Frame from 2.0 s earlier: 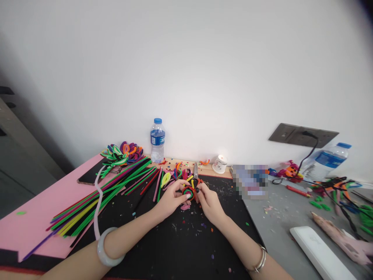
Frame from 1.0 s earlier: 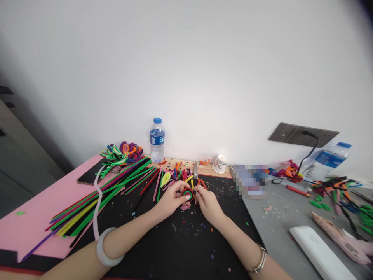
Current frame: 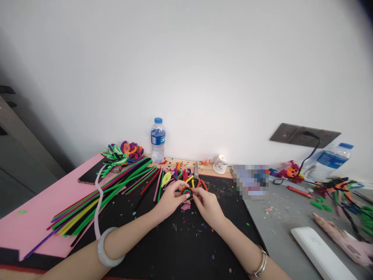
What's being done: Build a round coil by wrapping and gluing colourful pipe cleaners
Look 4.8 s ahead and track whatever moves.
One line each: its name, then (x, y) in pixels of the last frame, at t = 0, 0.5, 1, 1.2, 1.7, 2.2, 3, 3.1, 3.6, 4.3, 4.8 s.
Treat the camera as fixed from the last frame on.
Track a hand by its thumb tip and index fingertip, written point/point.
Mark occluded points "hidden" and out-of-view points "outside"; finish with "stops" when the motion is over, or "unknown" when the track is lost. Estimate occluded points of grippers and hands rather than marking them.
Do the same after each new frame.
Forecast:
left hand: (191, 195)/(189, 189) (191, 195)/(190, 189) (191, 195)/(191, 186) (191, 195)/(190, 187) (193, 195)/(189, 191) (192, 195)/(189, 191) (191, 197)/(191, 183) (192, 197)/(191, 182) (181, 181)/(186, 181) (184, 182)/(178, 193) (181, 177)/(180, 187)

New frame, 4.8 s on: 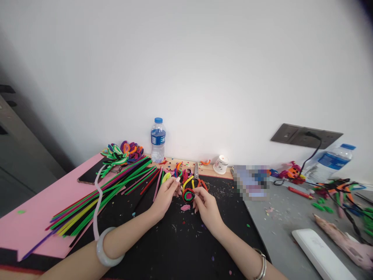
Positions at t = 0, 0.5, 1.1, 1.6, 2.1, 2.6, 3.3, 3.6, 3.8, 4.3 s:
left hand: (181, 178)/(180, 188) (184, 184)/(182, 186) (180, 180)/(181, 177) (180, 181)/(180, 170) (179, 179)/(176, 178) (180, 181)/(171, 180) (178, 180)/(175, 178) (177, 186)/(177, 179) (175, 190)/(179, 180) (187, 187)/(185, 181)

